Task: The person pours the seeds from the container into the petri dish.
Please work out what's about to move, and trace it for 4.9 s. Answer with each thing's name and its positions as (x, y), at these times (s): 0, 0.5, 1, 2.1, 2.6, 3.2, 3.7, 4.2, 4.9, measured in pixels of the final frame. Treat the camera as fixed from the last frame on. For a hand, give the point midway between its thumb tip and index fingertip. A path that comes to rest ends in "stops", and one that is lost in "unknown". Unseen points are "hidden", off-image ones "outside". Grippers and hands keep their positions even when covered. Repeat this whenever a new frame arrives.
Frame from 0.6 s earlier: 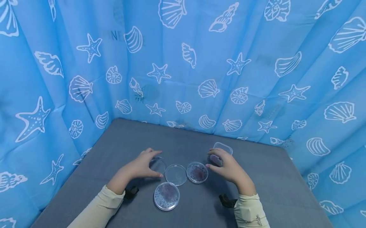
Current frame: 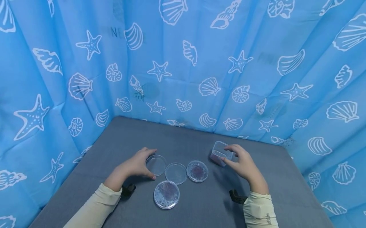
clear square plastic seed container: (221, 154) (221, 154) (221, 154) (219, 148) (199, 147) (173, 153) (167, 154) (164, 155) (162, 154)
right hand: (227, 153) (231, 150) (231, 153) (227, 148) (209, 148) (179, 153) (174, 153) (170, 154) (167, 155)

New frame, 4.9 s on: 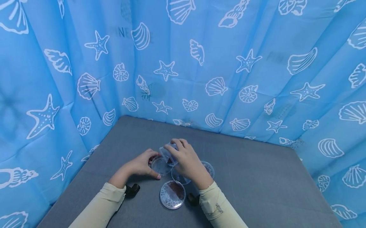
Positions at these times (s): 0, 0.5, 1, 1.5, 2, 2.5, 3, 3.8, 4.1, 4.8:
clear square plastic seed container: (169, 155) (168, 155) (168, 154) (168, 154) (169, 154) (178, 152) (210, 143) (228, 152) stops
right hand: (174, 154) (173, 154) (172, 154) (173, 154) (175, 154) (184, 151) (218, 142) (238, 151) (239, 151) (207, 148)

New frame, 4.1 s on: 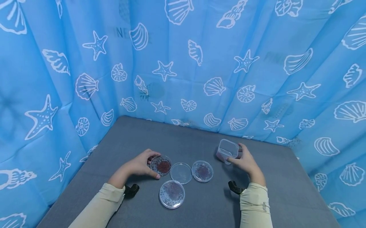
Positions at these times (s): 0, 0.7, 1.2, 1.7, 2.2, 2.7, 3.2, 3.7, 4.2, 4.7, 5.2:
clear round petri dish lid: (181, 173) (181, 173) (181, 173) (181, 173) (182, 171) (182, 167) (182, 167) (183, 163) (186, 156) (195, 143) (190, 151)
right hand: (238, 150) (206, 148) (188, 170) (188, 173) (189, 171) (189, 169) (189, 168) (189, 163) (193, 154) (203, 142) (192, 147)

